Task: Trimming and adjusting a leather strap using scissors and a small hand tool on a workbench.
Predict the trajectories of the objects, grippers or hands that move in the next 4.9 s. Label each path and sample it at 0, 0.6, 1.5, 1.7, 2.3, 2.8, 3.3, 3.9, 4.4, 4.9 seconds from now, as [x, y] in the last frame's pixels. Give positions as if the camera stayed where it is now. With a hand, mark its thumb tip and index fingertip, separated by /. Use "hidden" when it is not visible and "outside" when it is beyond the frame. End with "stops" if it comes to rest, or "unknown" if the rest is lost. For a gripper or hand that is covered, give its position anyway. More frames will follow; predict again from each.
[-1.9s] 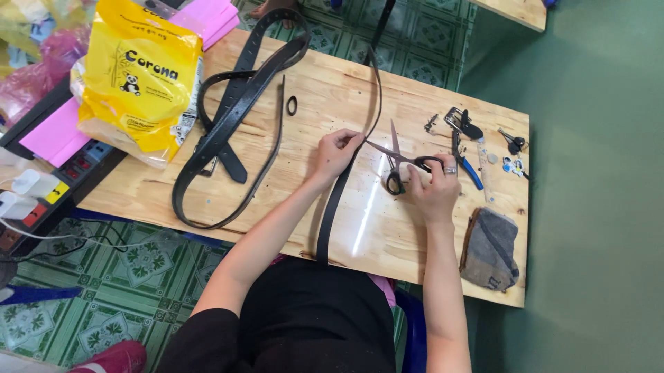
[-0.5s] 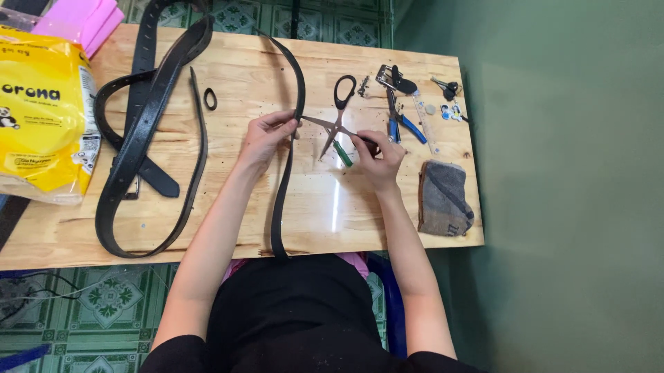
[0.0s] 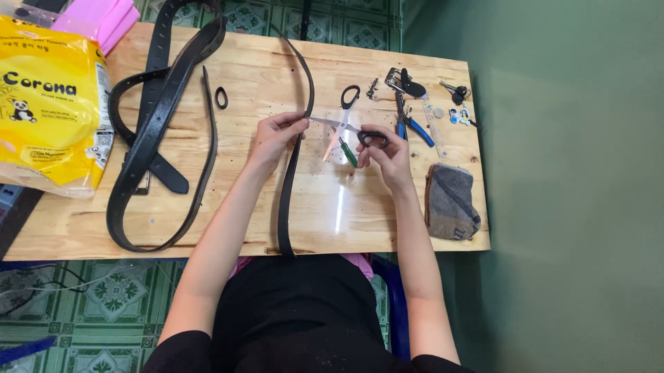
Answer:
black-handled scissors: [341, 125] [348, 134] [345, 118] [342, 118] [339, 126] [333, 130] [343, 134] [350, 131] [367, 115] [359, 101]
left hand: [308, 121]/[304, 114] [310, 126]/[309, 117] [308, 124]/[305, 115] [305, 119]/[304, 113] [306, 120]/[304, 112] [303, 119]/[302, 113] [307, 123]/[304, 115] [314, 123]/[312, 117] [296, 112]/[295, 112] [295, 108]/[300, 109]
right hand: [366, 148]/[362, 129] [387, 128]/[379, 125] [401, 125]/[375, 129] [394, 126]/[387, 119] [384, 146]/[374, 135] [367, 161]/[363, 144] [381, 136]/[378, 143] [398, 126]/[394, 137] [413, 121]/[408, 126] [378, 130]/[397, 116]

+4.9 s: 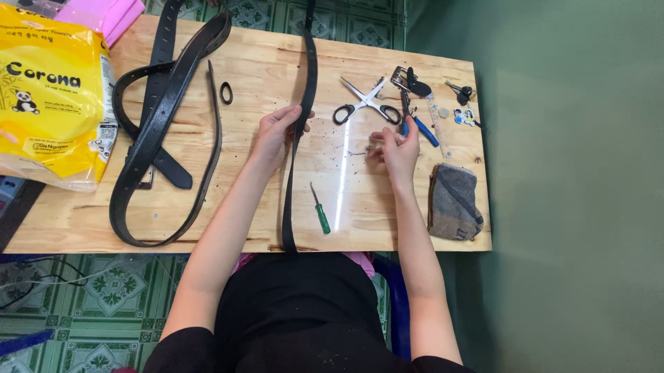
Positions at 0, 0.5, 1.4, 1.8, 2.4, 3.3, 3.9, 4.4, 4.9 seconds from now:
black leather strap: [298, 135] [297, 138] [304, 142] [317, 145] [320, 144] [326, 142] [315, 136] stops
small green screwdriver: [321, 210] [321, 210] [357, 147] [353, 149] [351, 148] [354, 151] [349, 145] stops
left hand: [302, 106]/[307, 106] [303, 109]/[308, 110] [315, 117]/[322, 121] [328, 134]/[331, 130] [330, 137]/[331, 129] [335, 145]/[333, 131] [326, 133]/[327, 123] stops
right hand: [384, 130]/[403, 116] [307, 203]/[314, 190] [354, 143]/[348, 140] [348, 144]/[342, 140] [348, 143]/[343, 143] [342, 142]/[338, 141] [344, 142]/[342, 138] [342, 142]/[339, 137] [342, 142]/[338, 142]

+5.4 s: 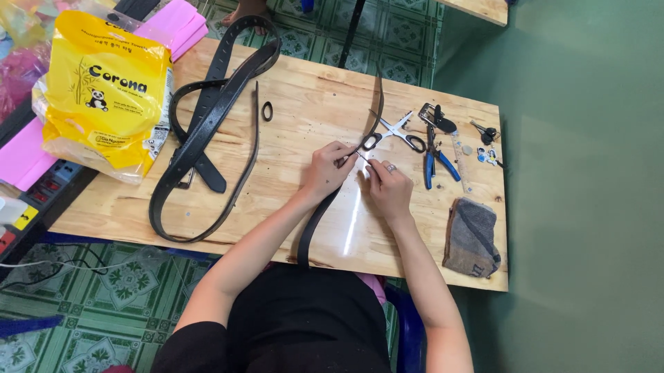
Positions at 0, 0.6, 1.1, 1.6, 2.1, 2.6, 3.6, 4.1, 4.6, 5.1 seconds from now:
right hand: [369, 166]/[368, 164] [370, 167]/[374, 161] [368, 166]/[364, 168] [367, 168]/[370, 165] [371, 166]/[363, 168] [369, 165]/[364, 165] [367, 167]/[364, 164] [373, 164]/[371, 170] [372, 165]/[362, 173] [377, 161]/[372, 182]

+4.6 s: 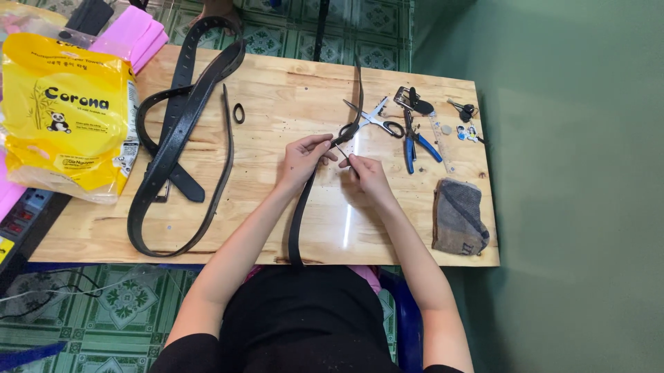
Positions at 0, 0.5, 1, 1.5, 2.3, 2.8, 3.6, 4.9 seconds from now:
small green screwdriver: [352, 165] [357, 167] [349, 163] [364, 151] [369, 156] [365, 159] [354, 158] [347, 165]
left hand: [329, 143]/[330, 135] [331, 145]/[334, 134] [329, 145]/[329, 134] [311, 134]/[311, 120] [314, 132]/[319, 123] [318, 138]/[311, 119] [328, 145]/[323, 127] [323, 150]/[323, 134]
right hand: [351, 156]/[341, 165] [353, 151]/[351, 173] [345, 159]/[338, 156] [367, 148]/[358, 148] [365, 153]/[361, 144] [361, 157]/[356, 148] [353, 159]/[348, 152] [342, 161]/[335, 153]

